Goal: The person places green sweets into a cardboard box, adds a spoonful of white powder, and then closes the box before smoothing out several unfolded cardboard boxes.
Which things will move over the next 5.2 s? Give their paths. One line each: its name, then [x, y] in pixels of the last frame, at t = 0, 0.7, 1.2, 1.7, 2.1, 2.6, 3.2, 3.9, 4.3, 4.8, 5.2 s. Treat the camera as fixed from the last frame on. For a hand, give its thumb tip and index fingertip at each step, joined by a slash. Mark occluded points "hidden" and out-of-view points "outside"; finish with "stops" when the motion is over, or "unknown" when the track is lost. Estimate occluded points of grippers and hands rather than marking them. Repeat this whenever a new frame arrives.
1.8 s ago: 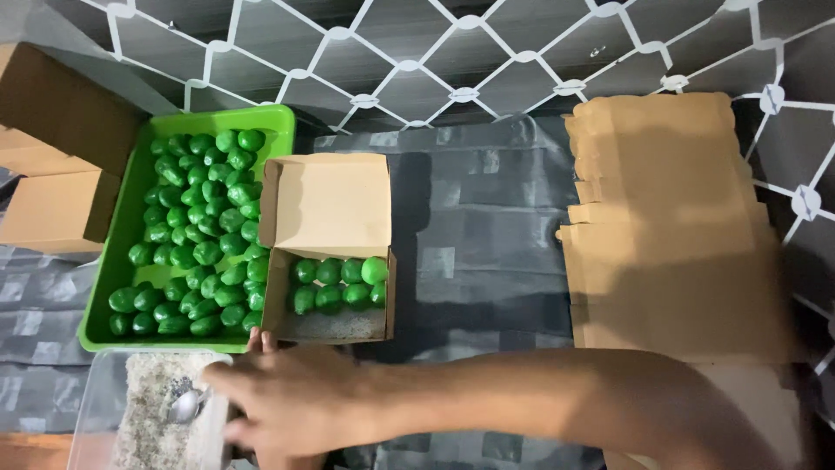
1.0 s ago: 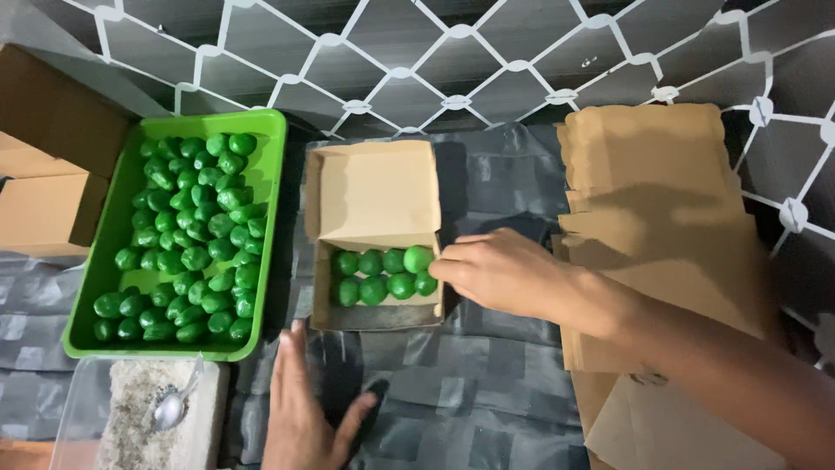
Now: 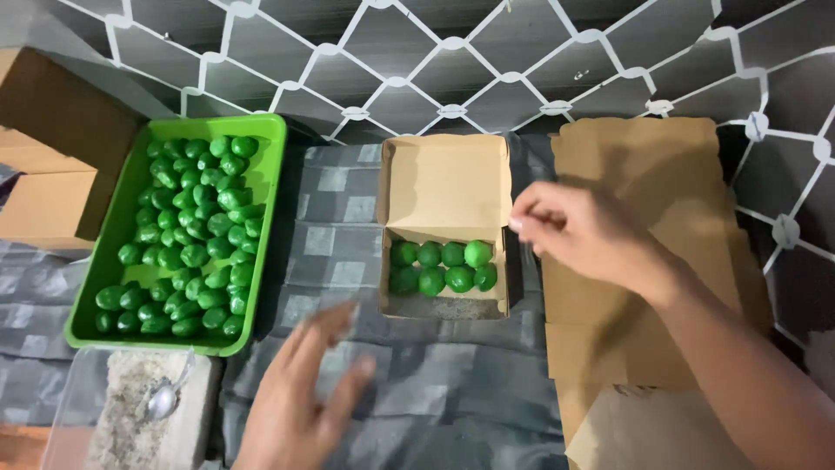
small cardboard box of green sweets: [445, 255] [450, 218] [451, 219] [444, 213] [443, 213] [436, 214] [443, 215] stops
left hand: [366, 369]/[348, 310] [390, 191]/[397, 200] [373, 193]/[394, 174] [382, 261]/[399, 180] [383, 258]/[396, 182] [384, 257]/[393, 182] [388, 257]/[392, 186] [387, 255]/[393, 180] [417, 271]/[408, 182] [462, 261]/[460, 189] [465, 265]/[463, 192]
right hand: [518, 234]/[512, 225] [502, 192]/[508, 194] [512, 196]/[510, 170] [503, 263]/[492, 186] [491, 258]/[483, 194] [484, 258]/[477, 206] [490, 256]/[481, 214] [490, 259]/[481, 222] [502, 257]/[490, 213] [499, 257]/[488, 209] [499, 258]/[495, 180]

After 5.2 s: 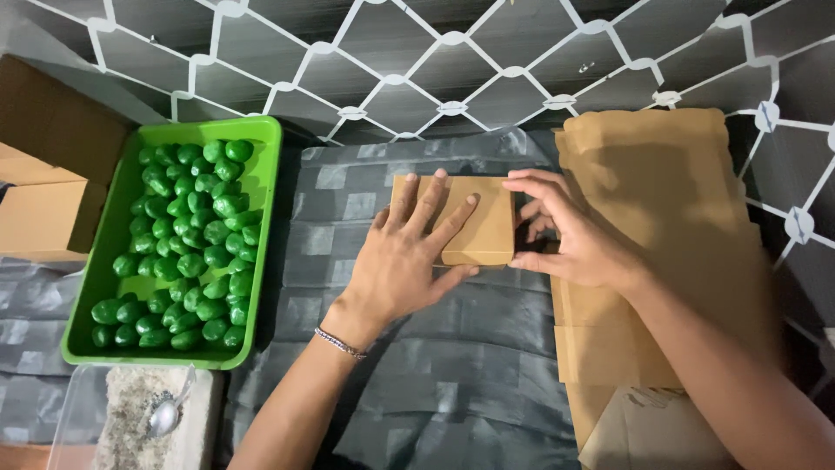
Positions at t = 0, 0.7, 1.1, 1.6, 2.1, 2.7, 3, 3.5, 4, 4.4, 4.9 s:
left hand: [477, 270]/[474, 196] [467, 271]/[475, 199] [446, 224]/[428, 161] [435, 220]/[412, 167] [430, 217]/[399, 162] [434, 218]/[396, 157] [441, 207]/[404, 155] [439, 206]/[402, 157] [440, 210]/[412, 158] [440, 211]/[413, 160] [440, 209]/[393, 159]
right hand: [513, 262]/[507, 183] [511, 263]/[499, 192] [509, 243]/[498, 185] [467, 291]/[494, 204] [466, 303]/[493, 217] [503, 220]/[535, 174] [511, 188]/[540, 147] [499, 177]/[521, 121] [456, 252]/[451, 145] [469, 277]/[436, 160] [515, 289]/[498, 167]

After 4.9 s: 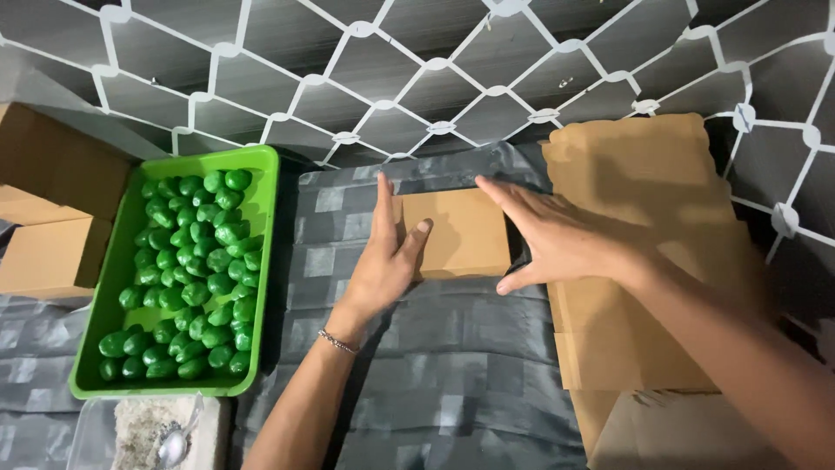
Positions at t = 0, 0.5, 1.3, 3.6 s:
small cardboard box of green sweets: [451, 232] [450, 233] [458, 205] [40, 238]
left hand: [428, 222]/[381, 176] [415, 218]/[375, 185] [393, 202]/[405, 184] [81, 304]/[81, 292]
right hand: [507, 295]/[483, 179] [494, 294]/[480, 185] [505, 270]/[515, 154] [520, 255]/[515, 189]

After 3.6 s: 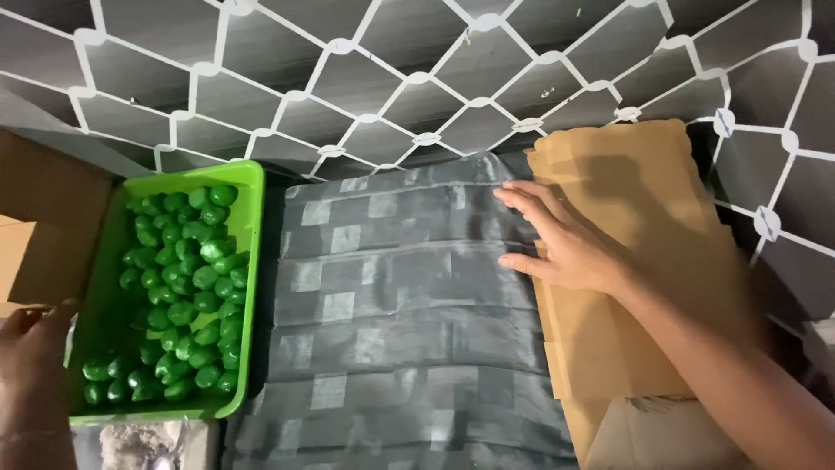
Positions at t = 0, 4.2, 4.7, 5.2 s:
flat unfolded cardboard box: [635, 257] [704, 257] [567, 283] [422, 311]
right hand: [507, 262]/[500, 196] [781, 286]/[784, 264] unknown

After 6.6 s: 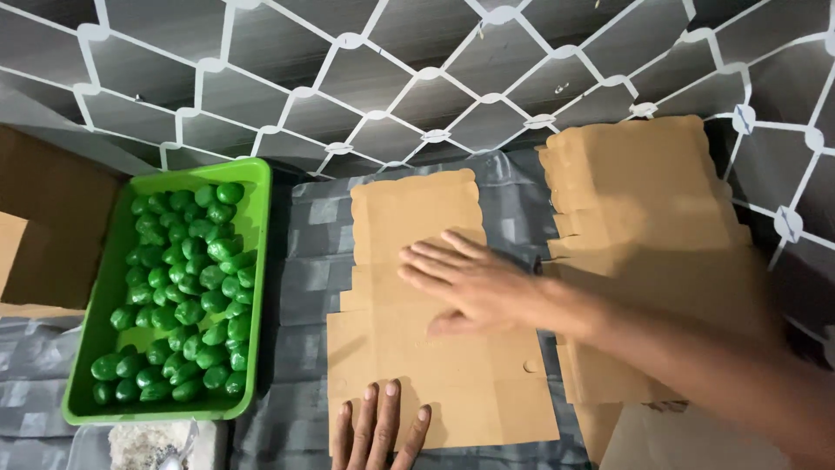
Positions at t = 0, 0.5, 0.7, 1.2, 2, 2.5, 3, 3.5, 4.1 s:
left hand: [412, 416]/[422, 404] [407, 411]/[420, 403] [419, 414]/[419, 403] [406, 412]/[420, 400] [408, 403]/[421, 394] [436, 444]/[410, 390] [416, 414]/[429, 401] [403, 412]/[430, 402] [406, 435]/[433, 404]
right hand: [429, 327]/[402, 268] [439, 246]/[444, 186] [396, 302]/[379, 237] [343, 269]/[347, 205] [489, 331]/[445, 311] [441, 391]/[401, 364] [508, 404]/[475, 392] [476, 252]/[473, 250] [404, 393]/[399, 386]

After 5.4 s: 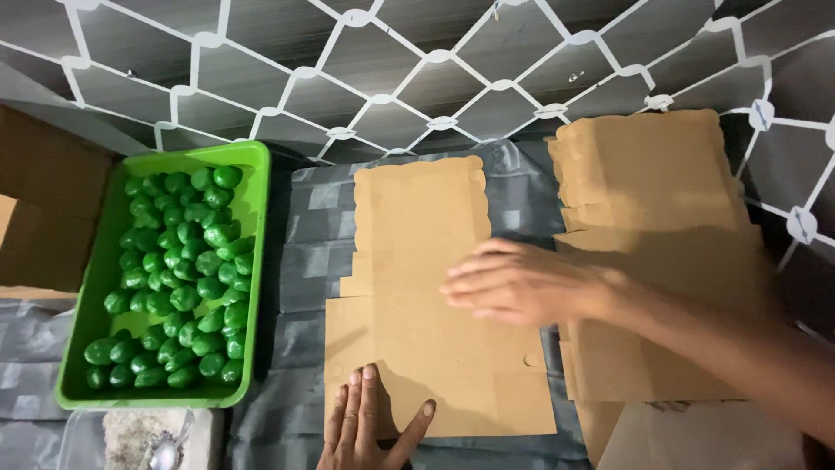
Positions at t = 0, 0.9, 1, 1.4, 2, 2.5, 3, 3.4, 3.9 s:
flat unfolded cardboard box: [431, 300] [432, 305] [431, 302] [430, 301] [430, 299] [432, 308] [428, 307] [482, 250] [457, 292]
left hand: [400, 402]/[426, 394] [405, 406]/[428, 397] [405, 405]/[427, 395] [396, 408]/[426, 396] [401, 422]/[419, 390] [365, 398]/[318, 342] [345, 399]/[304, 329] [395, 409]/[357, 382] [333, 405]/[338, 380]
right hand: [478, 313]/[451, 304] [415, 277]/[387, 244] [386, 255]/[363, 222] [486, 219]/[466, 197] [498, 450]/[518, 448] [478, 438]/[461, 395] [455, 415]/[458, 398] [538, 365]/[514, 382] [489, 464]/[472, 466]

